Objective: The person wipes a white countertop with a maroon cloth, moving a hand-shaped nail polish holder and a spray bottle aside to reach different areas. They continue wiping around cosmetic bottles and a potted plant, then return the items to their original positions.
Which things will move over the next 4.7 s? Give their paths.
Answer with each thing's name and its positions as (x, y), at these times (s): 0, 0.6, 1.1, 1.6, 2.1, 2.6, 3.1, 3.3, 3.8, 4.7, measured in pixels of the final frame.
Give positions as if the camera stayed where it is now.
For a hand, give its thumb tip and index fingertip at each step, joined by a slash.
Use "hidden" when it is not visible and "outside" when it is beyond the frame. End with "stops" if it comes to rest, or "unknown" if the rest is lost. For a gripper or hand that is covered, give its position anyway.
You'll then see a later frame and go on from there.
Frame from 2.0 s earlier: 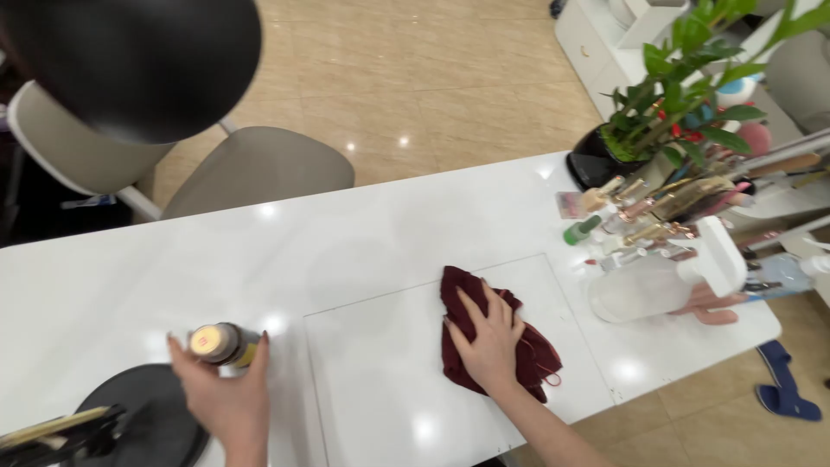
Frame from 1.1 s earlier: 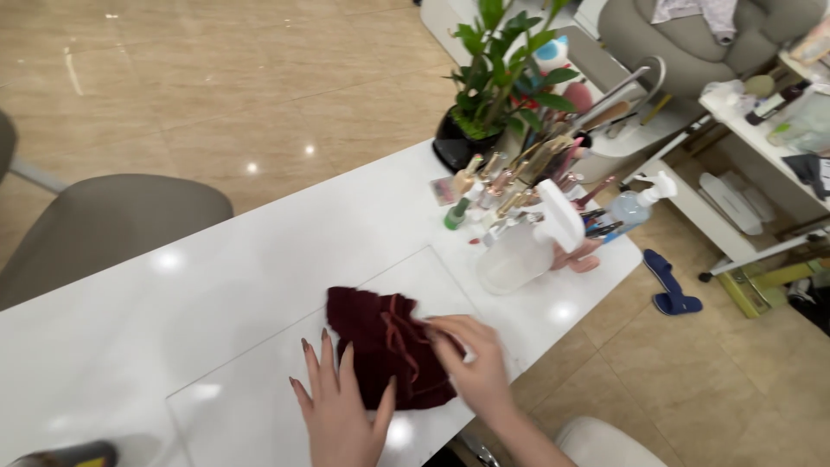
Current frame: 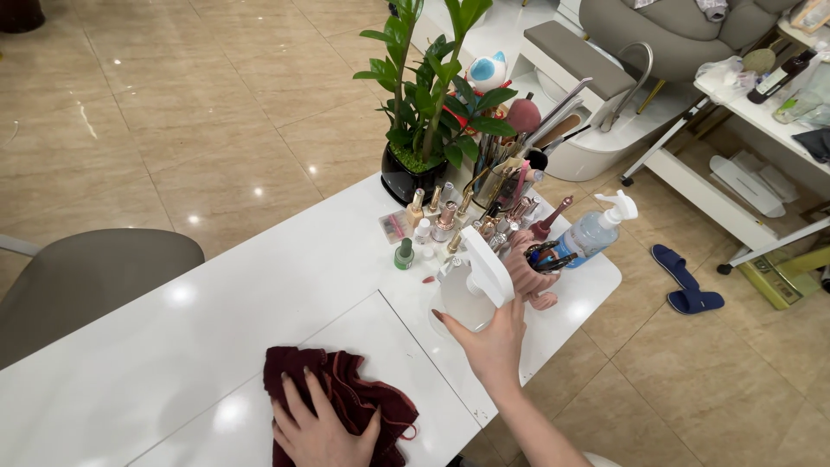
maroon cloth: (337, 405) (389, 368) (469, 364) (469, 355) (376, 362) (381, 375) (372, 370) (376, 370) (421, 347) (468, 344)
frosted white spray bottle: (472, 285) (516, 307) (570, 322) (558, 321) (524, 319) (352, 256) (321, 245) (319, 252) stops
left hand: (378, 408)/(306, 373) (431, 383)/(396, 324) (509, 398)/(499, 334) (494, 389)/(495, 328) (397, 386)/(375, 341) (412, 397)/(394, 339) (392, 362)/(389, 337) (384, 360)/(378, 332) (431, 355)/(424, 334) (496, 379)/(481, 320)
right hand: (439, 314)/(490, 278) (483, 339)/(531, 292) (547, 345)/(598, 309) (537, 344)/(588, 303) (497, 343)/(544, 291) (329, 290)/(366, 231) (293, 275)/(331, 220) (294, 288)/(333, 221) (547, 300)/(599, 266) (531, 280)/(562, 265)

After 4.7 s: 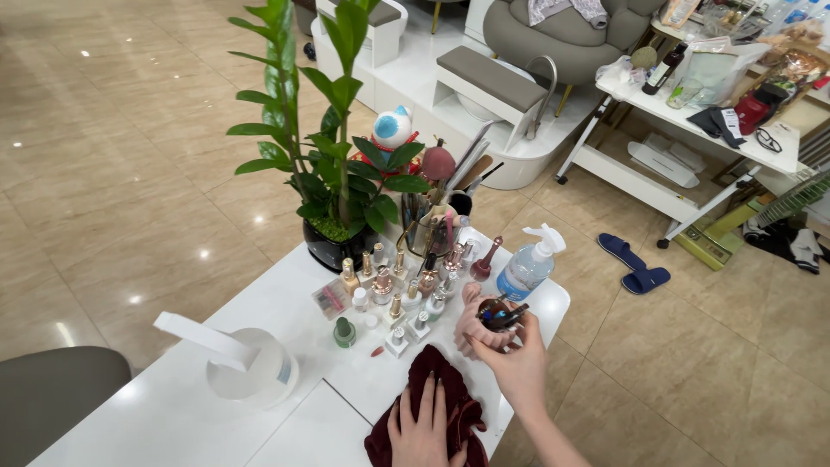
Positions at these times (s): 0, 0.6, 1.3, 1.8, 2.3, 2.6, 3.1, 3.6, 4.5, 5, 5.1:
maroon cloth: (428, 415) (480, 361) (465, 404) (474, 371) (467, 396) (471, 375) (451, 426) (463, 382) (472, 385) (474, 388) (478, 374)
pink cactus-shaped tool holder: (490, 324) (564, 338) (545, 339) (539, 346) (544, 352) (541, 355) (538, 361) (546, 370) (560, 377) (570, 369) (571, 365)
left hand: (466, 444)/(437, 384) (516, 374)/(494, 321) (497, 415)/(476, 357) (502, 381)/(483, 334) (496, 404)/(477, 356) (501, 387)/(482, 339) (478, 440)/(461, 389) (490, 391)/(473, 347) (512, 394)/(490, 342) (517, 393)/(492, 344) (519, 379)/(495, 331)
right hand: (474, 340)/(503, 315) (557, 355)/(592, 320) (540, 357)/(568, 317) (533, 365)/(564, 319) (540, 369)/(574, 324) (540, 377)/(572, 330) (537, 383)/(569, 336) (544, 392)/(578, 344) (559, 406)/(593, 353) (569, 392)/(600, 350) (570, 387)/(602, 347)

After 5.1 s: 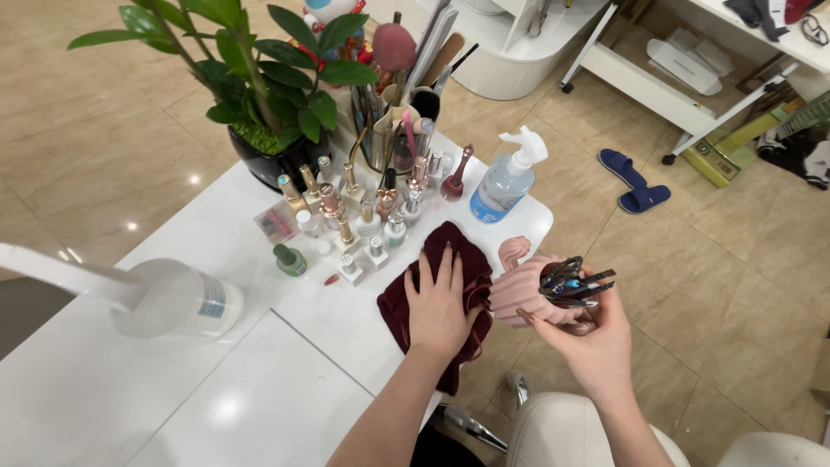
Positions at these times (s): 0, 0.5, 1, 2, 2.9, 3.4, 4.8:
maroon cloth: (436, 301) (442, 285) (384, 370) outside outside outside (384, 398)
pink cactus-shaped tool holder: (534, 292) (536, 289) (490, 270) (338, 321) (286, 322) (296, 318) (296, 318)
left hand: (481, 305)/(457, 255) (480, 291)/(464, 244) (423, 384)/(403, 331) outside/(239, 422) outside/(232, 426) outside/(252, 425) (426, 418)/(410, 367)
right hand: (529, 317)/(572, 272) (532, 312)/(574, 267) (475, 297)/(507, 252) (291, 384)/(316, 313) (236, 383)/(252, 316) (253, 392)/(290, 291) (487, 204)/(536, 155)

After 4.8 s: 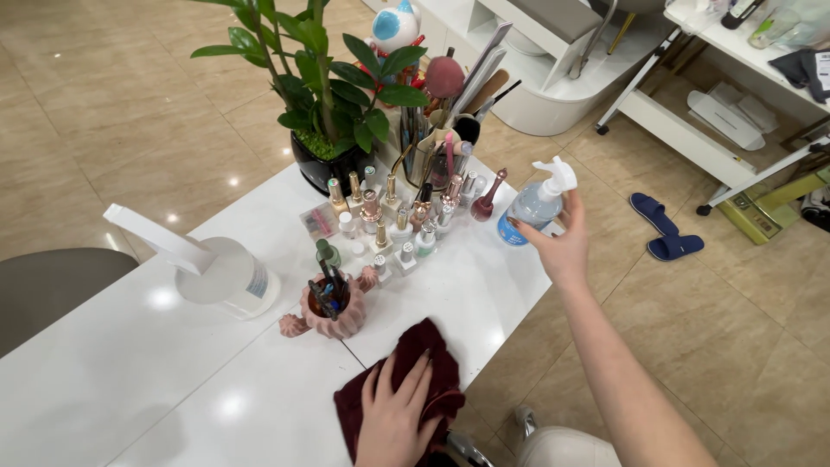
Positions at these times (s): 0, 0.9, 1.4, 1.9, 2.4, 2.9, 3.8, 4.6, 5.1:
maroon cloth: (402, 392) (499, 292) (522, 259) (466, 320) (444, 335) (458, 313) (439, 340) (428, 352) (386, 374)
pink cactus-shaped tool holder: (332, 306) (332, 306) (332, 306) (332, 306) (332, 306) (332, 306) (332, 306) (335, 308) (280, 361)
clear spray bottle with blue label: (533, 209) (595, 230) (613, 228) (563, 220) (537, 221) (533, 216) stops
left hand: (439, 418)/(429, 366) (536, 301)/(524, 257) (556, 268)/(545, 227) (498, 344)/(488, 288) (478, 367)/(468, 310) (495, 325)/(478, 277) (339, 393)/(325, 369) (288, 346)/(282, 333) (223, 408)/(217, 387)
right hand: (518, 223)/(568, 183) (590, 229)/(627, 196) (600, 224)/(646, 195) (559, 218)/(588, 190) (529, 223)/(556, 194) (522, 224)/(553, 179) (404, 362)/(447, 292) (399, 366)/(433, 299) (365, 413)/(379, 337)

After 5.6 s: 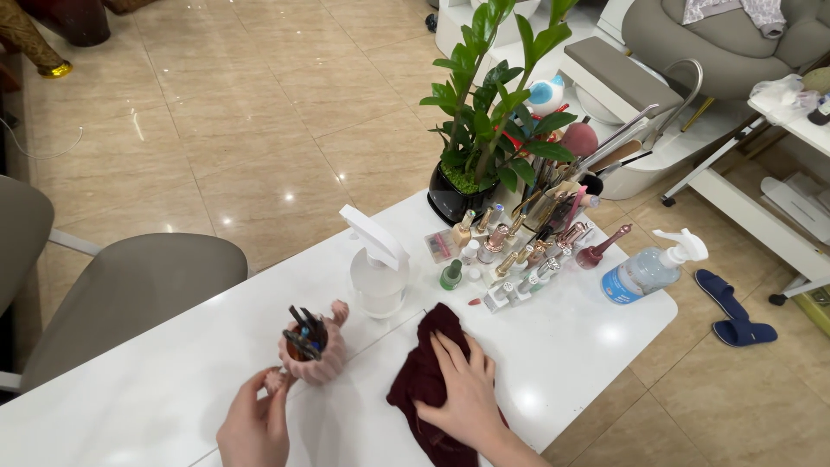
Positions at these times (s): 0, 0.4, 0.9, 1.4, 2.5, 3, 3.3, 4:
frosted white spray bottle: (379, 270) (379, 270) (379, 270) (379, 270) (376, 274) (376, 255) (378, 259) (324, 372)
pink cactus-shaped tool holder: (313, 348) (300, 324) (299, 317) (296, 315) (288, 312) stops
left hand: (280, 387)/(274, 373) (269, 363)/(264, 354) (272, 353)/(267, 348) (271, 353)/(264, 343) (397, 309)/(331, 272) (407, 277)/(341, 246) (404, 284)/(353, 254) (353, 408)/(284, 353)
right hand: (416, 405)/(433, 336) (404, 395)/(426, 328) (391, 390)/(427, 325) (392, 383)/(423, 323) (409, 397)/(425, 338) (406, 397)/(422, 338) (406, 395)/(422, 336) (396, 386)/(408, 333)

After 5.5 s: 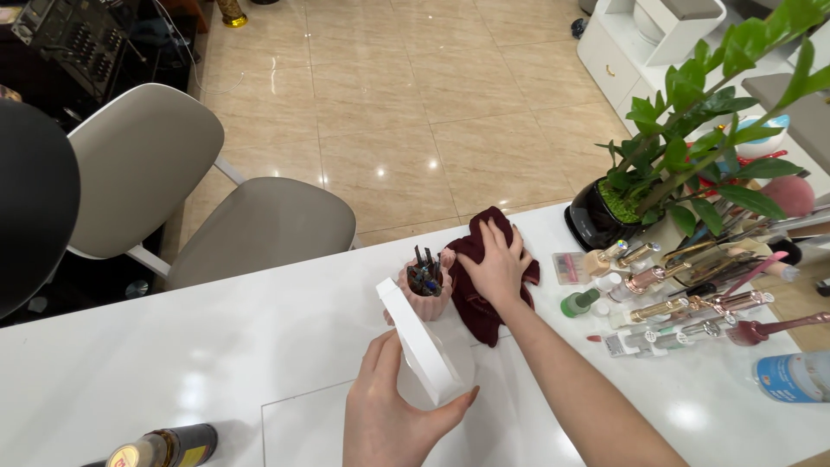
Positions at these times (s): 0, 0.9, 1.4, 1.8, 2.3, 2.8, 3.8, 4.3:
maroon cloth: (488, 272) (495, 313) (490, 282) (495, 292) (492, 307) (487, 274) (516, 252) (515, 255)
frosted white spray bottle: (431, 361) (401, 356) (383, 351) (372, 349) (351, 355) (353, 361) (371, 353) (375, 354)
left hand: (470, 390)/(415, 328) (441, 388)/(397, 338) (422, 383)/(378, 341) (406, 373)/(361, 316) (387, 380)/(335, 319) (390, 388)/(337, 328) (406, 382)/(353, 322) (409, 378)/(359, 322)
right hand: (459, 255)/(481, 223) (465, 303)/(481, 265) (459, 267)/(480, 232) (461, 281)/(482, 244) (463, 292)/(480, 255) (459, 256)/(486, 225) (502, 221)/(542, 212) (494, 230)/(529, 212)

